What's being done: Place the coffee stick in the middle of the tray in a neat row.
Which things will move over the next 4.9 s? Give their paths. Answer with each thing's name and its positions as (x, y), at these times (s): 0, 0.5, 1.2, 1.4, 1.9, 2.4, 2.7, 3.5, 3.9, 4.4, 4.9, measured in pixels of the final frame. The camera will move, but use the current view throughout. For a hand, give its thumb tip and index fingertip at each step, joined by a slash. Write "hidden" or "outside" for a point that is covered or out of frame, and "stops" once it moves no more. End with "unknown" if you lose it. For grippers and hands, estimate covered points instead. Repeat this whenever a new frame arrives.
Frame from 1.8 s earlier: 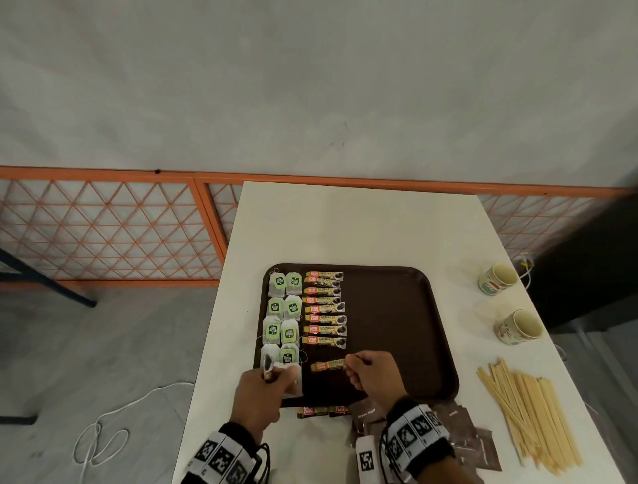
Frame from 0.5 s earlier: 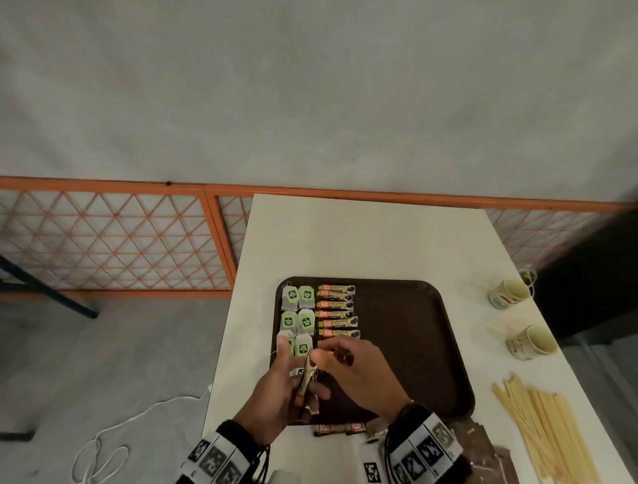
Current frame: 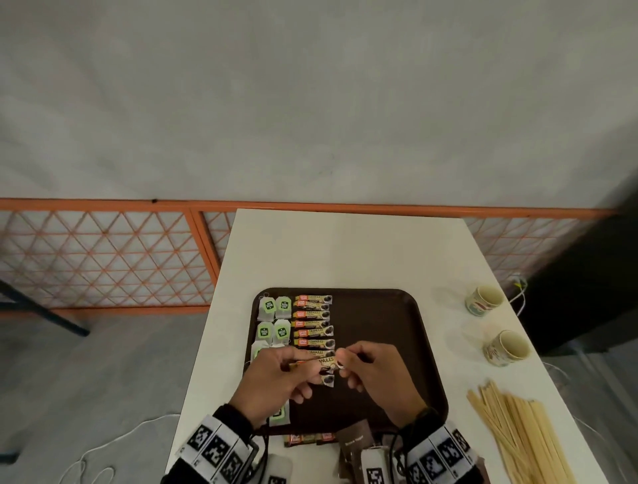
yellow coffee stick: (321, 363) (321, 399) (306, 393) stops
yellow coffee stick: (319, 437) (319, 437) (319, 437) (319, 437) (323, 438) (328, 438) (327, 451) (344, 401) (358, 385) (323, 387) (310, 414)
yellow coffee stick: (298, 441) (298, 441) (298, 441) (298, 441) (299, 438) (300, 435) (302, 435) (277, 436) (288, 390) (289, 373) (265, 395)
left hand: (317, 364)/(318, 364) (276, 392)/(267, 415) (251, 411)/(246, 429) (255, 428)/(250, 441) (305, 442)/(309, 416) (288, 447)/(288, 438) (291, 443)/(291, 425) (274, 441)/(266, 449) (292, 406)/(294, 391) (316, 364)/(320, 381) (286, 410)/(286, 407)
right hand: (338, 350)/(338, 362) (344, 398)/(340, 406) (313, 389)/(307, 389) (313, 387)/(310, 388) (330, 441)/(325, 433) (327, 441)/(323, 431) (328, 462)/(325, 437) (336, 410)/(334, 403) (355, 380)/(351, 382) (308, 394)/(308, 370) (326, 407)/(320, 413)

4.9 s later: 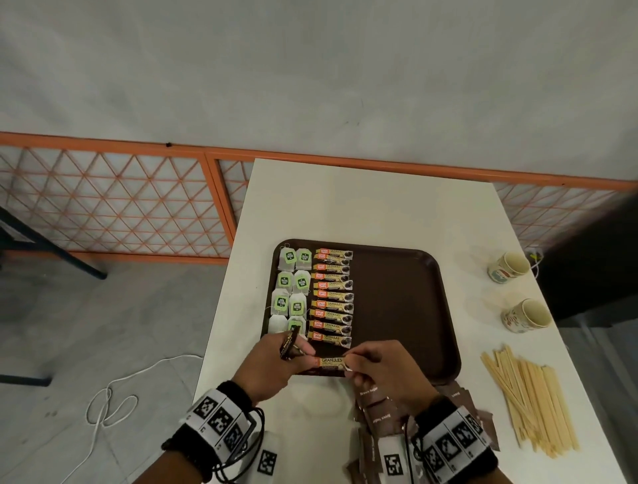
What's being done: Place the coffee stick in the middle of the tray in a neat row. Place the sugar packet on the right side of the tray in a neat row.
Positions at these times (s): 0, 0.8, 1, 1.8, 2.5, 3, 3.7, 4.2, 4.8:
yellow coffee stick: (330, 363) (322, 353) (319, 349) (328, 361) stops
yellow coffee stick: (290, 343) (260, 358) (259, 371) (314, 375) hidden hidden hidden hidden hidden
bunch of brown sugar packets: hidden hidden hidden hidden hidden (421, 424) (408, 424) (430, 430) (436, 430)
left hand: (311, 358)/(312, 355) (267, 363)/(279, 359) (277, 356)/(290, 351) (312, 371)/(310, 372) (286, 398)/(281, 400) (356, 444)/(348, 439) (374, 480)/(356, 422) (436, 459)/(420, 401) (426, 434)/(420, 396)
right hand: (350, 358)/(344, 363) (330, 351)/(327, 352) (317, 344)/(323, 350) (329, 372)/(323, 360) (333, 364)/(333, 359) (480, 448)/(481, 447) outside/(453, 437) (437, 482)/(462, 425) (436, 457)/(465, 422)

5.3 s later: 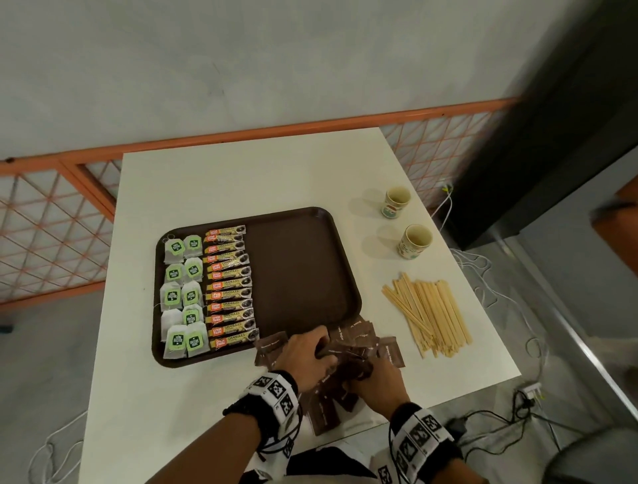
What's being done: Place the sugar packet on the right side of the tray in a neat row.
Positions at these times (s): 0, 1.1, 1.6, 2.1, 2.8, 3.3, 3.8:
bunch of brown sugar packets: (345, 355) (320, 339) (279, 325) (236, 343) (182, 321) (172, 315) (211, 291)
brown sugar packet: hidden hidden hidden (255, 317) (267, 232) (252, 230) (246, 226)
left hand: (336, 357)/(326, 350) (306, 346)/(316, 348) (272, 325)/(273, 318) (239, 322)/(249, 307) (185, 298)/(196, 281) (172, 299)/(183, 271) (219, 260)/(223, 255)
right hand: (348, 384)/(349, 374) (319, 336)/(316, 334) (281, 318)/(280, 324) (238, 332)/(251, 314) (271, 232)/(274, 232) (252, 226)/(265, 228) (229, 263)/(238, 267)

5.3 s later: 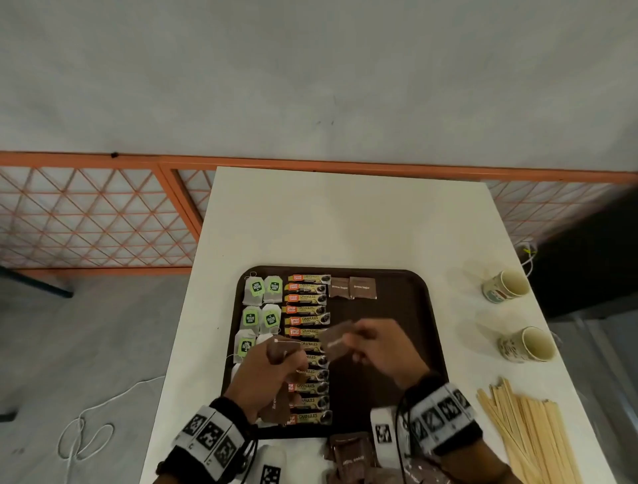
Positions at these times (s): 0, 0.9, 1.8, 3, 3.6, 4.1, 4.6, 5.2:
bunch of brown sugar packets: (280, 377) (283, 393) (320, 381) (282, 413) (232, 437) (282, 406) (317, 400) hidden
brown sugar packet: (337, 340) (340, 308) stops
brown sugar packet: hidden hidden (355, 330) (367, 311) stops
brown sugar packet: hidden hidden hidden (331, 385) (344, 330) stops
brown sugar packet: hidden hidden hidden hidden hidden hidden (339, 396) (376, 331)
left hand: (306, 355)/(305, 352) (303, 383)/(310, 362) (325, 350)/(334, 352) (311, 380)/(305, 379) (249, 385)/(258, 394) (271, 350)/(283, 358) (334, 398)/(326, 409) (287, 411)/(306, 374)
right hand: (346, 337)/(344, 340) (299, 356)/(303, 356) (367, 331)/(362, 333) (338, 376)/(335, 378) (347, 331)/(355, 332) (284, 414)/(287, 439) (333, 419)/(328, 391) (387, 331)/(386, 332)

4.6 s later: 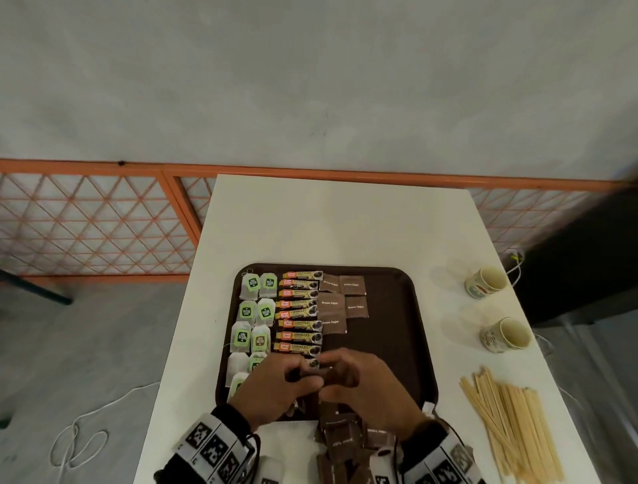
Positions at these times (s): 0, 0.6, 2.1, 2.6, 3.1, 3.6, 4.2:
brown sugar packet: (327, 372) (365, 323) (359, 326) stops
brown sugar packet: hidden (285, 372) (336, 346) stops
bunch of brown sugar packets: hidden hidden hidden (347, 439) (330, 417) (354, 456) (380, 444)
left hand: (322, 375)/(315, 385) (280, 391)/(297, 357) (283, 411)/(273, 423) (343, 421)/(345, 398) (326, 416)/(325, 415) (359, 459)/(352, 452) (355, 456)/(351, 423)
right hand: (321, 392)/(316, 368) (375, 322)/(374, 324) (342, 346)/(353, 350) (447, 462)/(463, 445) (460, 465)/(468, 468) (475, 483)/outside (407, 436)/(434, 419)

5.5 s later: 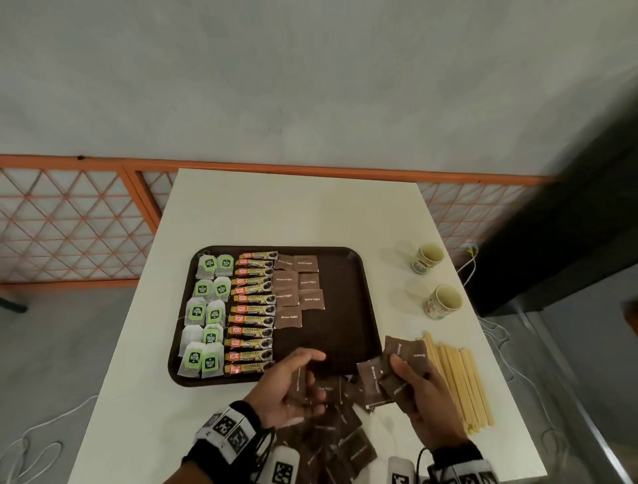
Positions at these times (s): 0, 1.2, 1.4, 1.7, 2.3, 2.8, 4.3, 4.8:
brown sugar packet: hidden (293, 356) (288, 359) (294, 342) (291, 337) (313, 312) (305, 310) (305, 310)
brown sugar packet: hidden hidden hidden hidden hidden hidden (287, 341) (265, 323)
bunch of brown sugar packets: (344, 384) (264, 387) (267, 384) (270, 386) (268, 372) (241, 354) (203, 379) (219, 379)
left hand: (314, 355)/(328, 359) (276, 362)/(283, 350) (283, 371)/(289, 354) (290, 372)/(293, 366) (283, 354)/(293, 343) (252, 344)/(256, 335) (219, 362)/(225, 355) (239, 359)/(253, 350)
right hand: (391, 361)/(388, 354) (305, 359)/(299, 344) (297, 353)/(292, 356) (302, 340)/(298, 342) (292, 354)/(294, 338) (325, 319)/(324, 317) (294, 343)/(295, 347) (252, 336)/(252, 344)

